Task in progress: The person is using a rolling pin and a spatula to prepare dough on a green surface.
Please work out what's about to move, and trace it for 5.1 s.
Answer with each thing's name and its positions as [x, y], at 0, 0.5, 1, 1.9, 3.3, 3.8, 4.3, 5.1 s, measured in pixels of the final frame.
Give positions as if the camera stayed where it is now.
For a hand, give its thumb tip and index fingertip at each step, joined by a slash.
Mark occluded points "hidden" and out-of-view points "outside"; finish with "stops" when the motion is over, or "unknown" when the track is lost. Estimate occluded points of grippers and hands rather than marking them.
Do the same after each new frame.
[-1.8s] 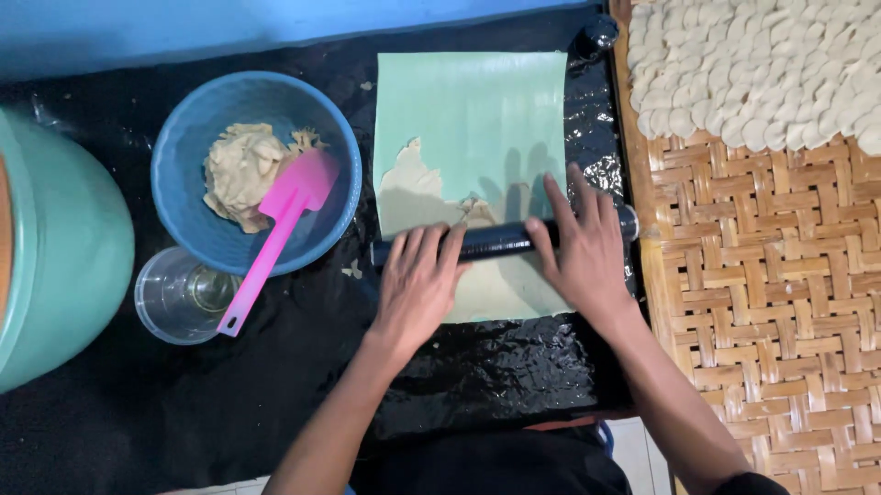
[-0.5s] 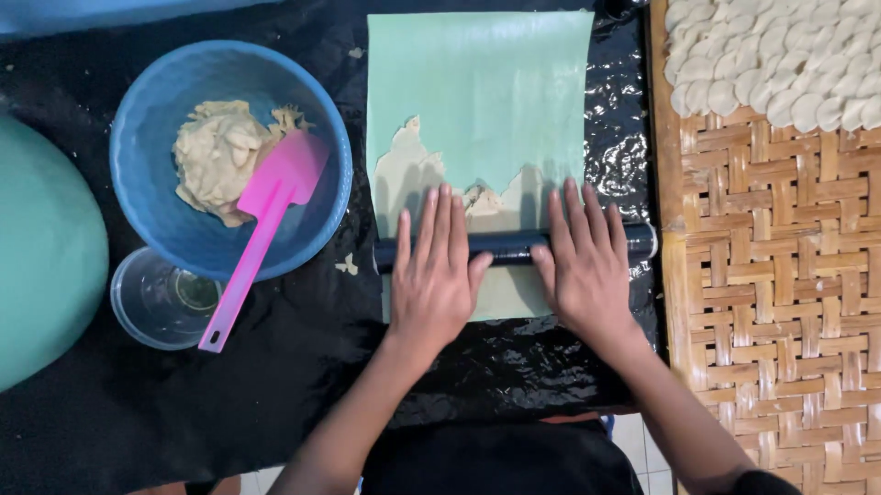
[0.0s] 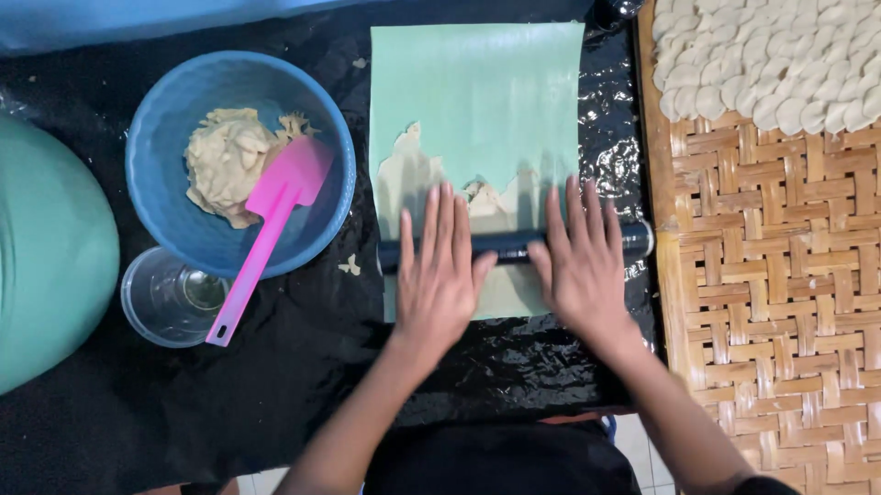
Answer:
black rolling pin: [515, 247] [510, 242] [507, 221] [508, 203] [494, 223] [488, 171] [494, 259] [500, 200]
left hand: [493, 258]/[454, 199] [468, 272]/[465, 226] [470, 258]/[456, 199] [488, 176]/[448, 114] [446, 253]/[449, 212] [459, 210]/[444, 148] [458, 288]/[447, 248] [469, 137]/[430, 77]
right hand: [532, 242]/[556, 188] [543, 232]/[557, 189] [534, 224]/[563, 168] [527, 175]/[557, 118] [520, 229]/[526, 184] [514, 130]/[532, 80] [528, 272]/[543, 225] [524, 128]/[541, 71]

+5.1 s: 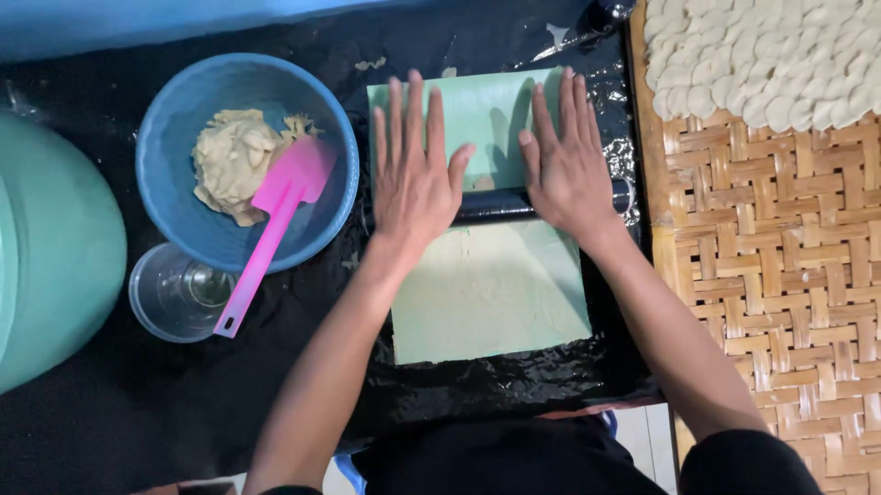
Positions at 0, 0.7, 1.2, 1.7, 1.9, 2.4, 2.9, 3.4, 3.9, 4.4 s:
black rolling pin: [501, 205] [501, 270] [504, 223] [504, 249] [504, 211] [502, 263] [503, 206] [498, 151] [508, 225] [497, 209]
left hand: [470, 145]/[433, 89] [464, 301]/[462, 258] [481, 204]/[447, 147] [491, 252]/[450, 198] [487, 176]/[446, 120] [466, 295]/[456, 252] [478, 196]/[442, 144] [473, 90]/[421, 34] [469, 256]/[469, 214] [458, 239]/[455, 196]
right hand: [523, 137]/[537, 83] [526, 283]/[537, 237] [523, 195]/[536, 143] [518, 248]/[537, 192] [517, 173]/[527, 121] [519, 279]/[543, 224] [511, 200]/[530, 141] [503, 90]/[509, 33] [510, 169]/[514, 120] [528, 207]/[531, 175]

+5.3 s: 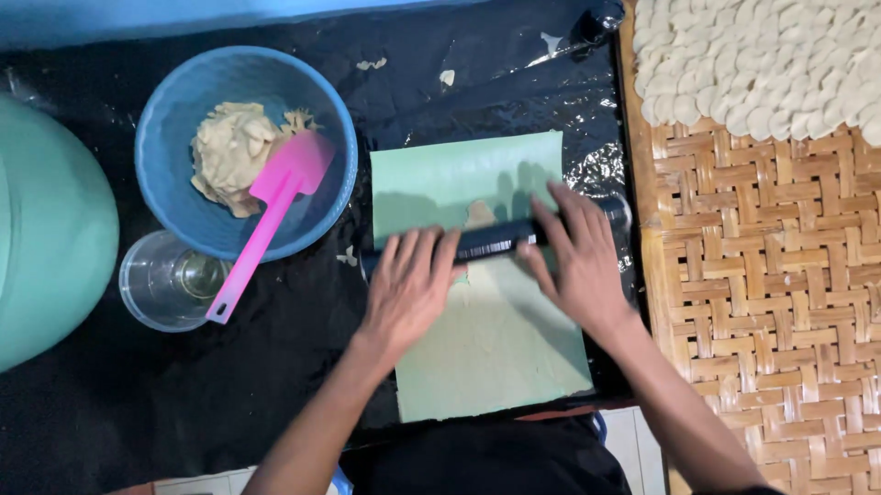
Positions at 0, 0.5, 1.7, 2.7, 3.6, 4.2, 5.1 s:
black rolling pin: [496, 241] [496, 223] [504, 240] [499, 219] [503, 179] [499, 221] [505, 270]
left hand: [463, 273]/[452, 230] [464, 255]/[458, 203] [480, 227]/[451, 173] [478, 202]/[437, 148] [477, 211]/[464, 164] [480, 218]/[448, 160] [478, 319]/[456, 266]
right hand: [524, 243]/[540, 195] [512, 230]/[533, 172] [521, 226]/[532, 174] [501, 206]/[513, 154] [530, 85]/[530, 67] [518, 193]/[518, 150] [523, 309]/[540, 256]

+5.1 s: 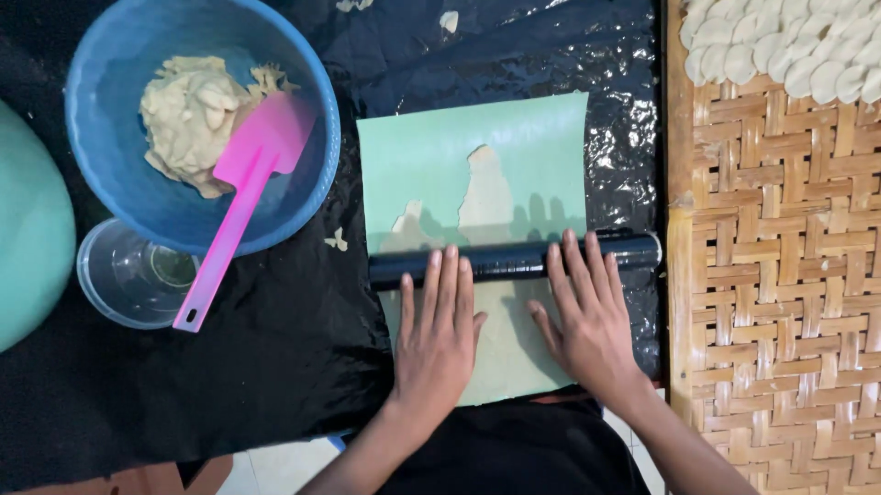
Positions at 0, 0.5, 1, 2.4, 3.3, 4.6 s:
black rolling pin: [515, 261] [516, 163] [505, 116] [469, 224] [474, 205] [385, 235]
left hand: [484, 314]/[461, 259] [497, 107]/[447, 33] [495, 5]/outside [469, 212]/[429, 144] [471, 198]/[424, 134] [324, 197]/[273, 178]
right hand: [532, 303]/[554, 247] [531, 88]/[550, 25] outside [486, 221]/[497, 153] [491, 167]/[508, 100] [417, 161]/[398, 129]

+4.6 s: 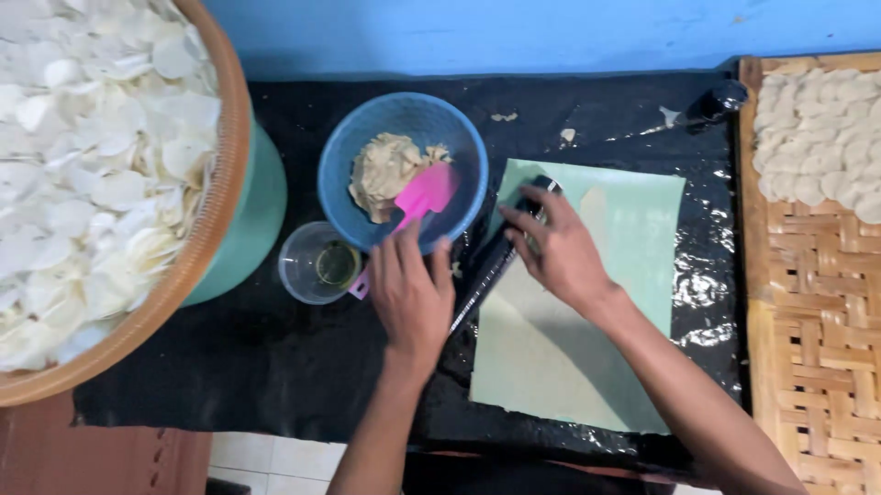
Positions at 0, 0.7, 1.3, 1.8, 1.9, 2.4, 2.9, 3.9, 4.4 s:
black rolling pin: [489, 268] [484, 288] [493, 289] [493, 289] [493, 289] [493, 289] [493, 289] [493, 289] [488, 273]
pink spatula: [401, 227] [360, 207] [359, 230] [363, 233] [364, 233] [357, 217] [354, 222] [362, 212] [379, 197]
small piece of dough: hidden hidden hidden hidden hidden hidden [421, 190] [638, 241] [609, 287]
left hand: [444, 241]/[416, 220] [364, 223]/[366, 202] [359, 237]/[352, 244] [367, 236]/[359, 241] [369, 242]/[359, 241] [357, 227]/[355, 228] [367, 219]/[354, 232] [372, 228]/[362, 201] [479, 317]/[463, 277]
right hand: [513, 233]/[505, 208] [503, 238]/[500, 222] [465, 231]/[459, 192] [461, 230]/[455, 206] [460, 230]/[456, 208] [452, 233]/[450, 201] [452, 240]/[449, 195] [645, 271]/[640, 247] [624, 338]/[612, 306]

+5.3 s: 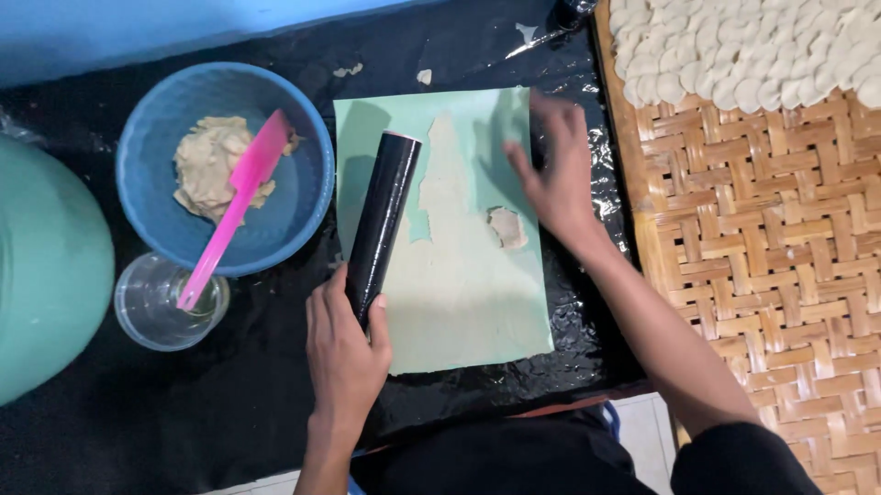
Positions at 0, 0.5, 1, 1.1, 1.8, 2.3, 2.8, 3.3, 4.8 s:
black rolling pin: [369, 258] [409, 257] [458, 245] [458, 241] [462, 260] [463, 253] [471, 294] [466, 269] [463, 206]
left hand: [379, 300]/[347, 264] [404, 292]/[385, 245] [434, 274]/[465, 225] [437, 271]/[467, 220] [466, 285]/[472, 238] [461, 292]/[476, 245] [479, 333]/[485, 287] [494, 281]/[466, 224] [497, 157]/[451, 107]
right hand: [513, 143]/[533, 104] [525, 201]/[525, 189] [529, 203]/[531, 159] [531, 199]/[537, 152] [552, 252]/[557, 213] [536, 253]/[561, 202] [549, 323]/[563, 283] [532, 265]/[553, 213] [529, 140]/[545, 91]

